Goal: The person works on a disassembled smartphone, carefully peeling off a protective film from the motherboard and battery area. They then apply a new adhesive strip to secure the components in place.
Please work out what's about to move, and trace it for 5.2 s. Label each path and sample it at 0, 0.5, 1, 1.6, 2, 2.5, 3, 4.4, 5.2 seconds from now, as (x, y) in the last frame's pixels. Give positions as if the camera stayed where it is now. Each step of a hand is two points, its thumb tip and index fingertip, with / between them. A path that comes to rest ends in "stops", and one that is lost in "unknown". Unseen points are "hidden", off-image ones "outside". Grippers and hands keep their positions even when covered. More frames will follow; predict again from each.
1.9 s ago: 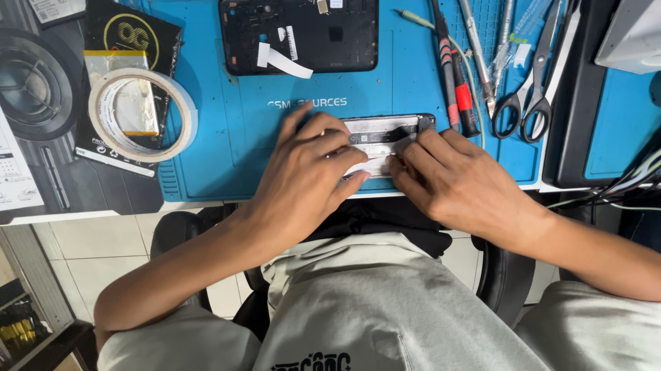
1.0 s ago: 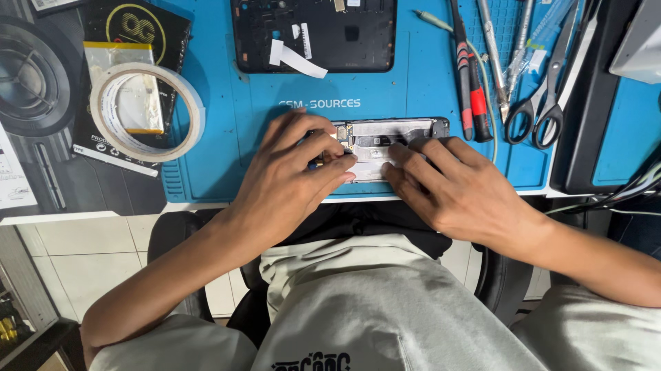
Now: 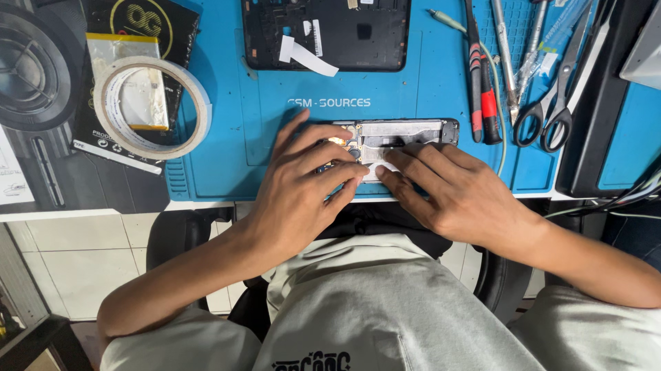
white adhesive strip: (374, 170) (384, 169) (388, 173) stops
left hand: (356, 184)/(359, 176) (360, 189)/(368, 182) (361, 184)/(366, 176) (363, 186)/(367, 179) (367, 185)/(368, 178) (368, 186)/(369, 177) (369, 184)/(370, 176) (370, 179)/(373, 174) (369, 176)/(367, 170)
right hand: (410, 194)/(386, 169) (414, 198)/(399, 172) (420, 196)/(410, 174) (419, 195)/(413, 172) (419, 194)/(411, 166) (418, 192)/(407, 163) (418, 192)/(409, 164) (416, 193)/(407, 166) (413, 195)/(408, 171)

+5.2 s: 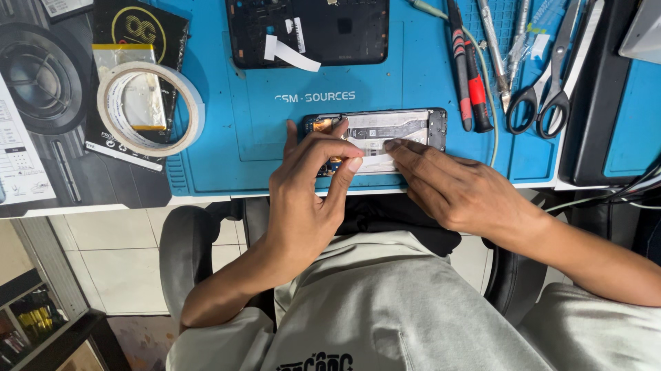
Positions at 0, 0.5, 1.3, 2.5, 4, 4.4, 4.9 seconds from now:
left hand: (357, 161)/(354, 154) (354, 160)/(353, 152) (352, 163)/(351, 156) (344, 155)/(338, 141) (346, 159)/(324, 146) (351, 157)/(328, 147) (359, 158)/(329, 146)
right hand: (410, 182)/(403, 157) (412, 183)/(410, 162) (411, 183)/(411, 160) (409, 178)/(390, 150) (399, 185)/(387, 154) (399, 184)/(390, 157) (402, 184)/(393, 157)

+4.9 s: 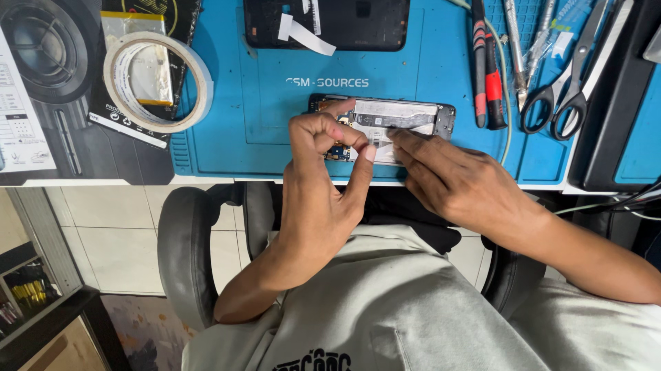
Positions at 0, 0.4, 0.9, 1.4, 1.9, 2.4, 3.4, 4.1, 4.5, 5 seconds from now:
white adhesive strip: (385, 153) (385, 152) (385, 152) (382, 152) (377, 151) (379, 151) (371, 149) (366, 143) (377, 147) (369, 144)
left hand: (370, 149)/(341, 134) (369, 150)/(337, 131) (369, 150)/(328, 139) (365, 148)/(323, 137) (353, 149)/(314, 135) (359, 149)/(315, 141) (345, 143)/(302, 128) (339, 138)/(304, 129) (356, 153)/(318, 151) (342, 141)/(305, 137)

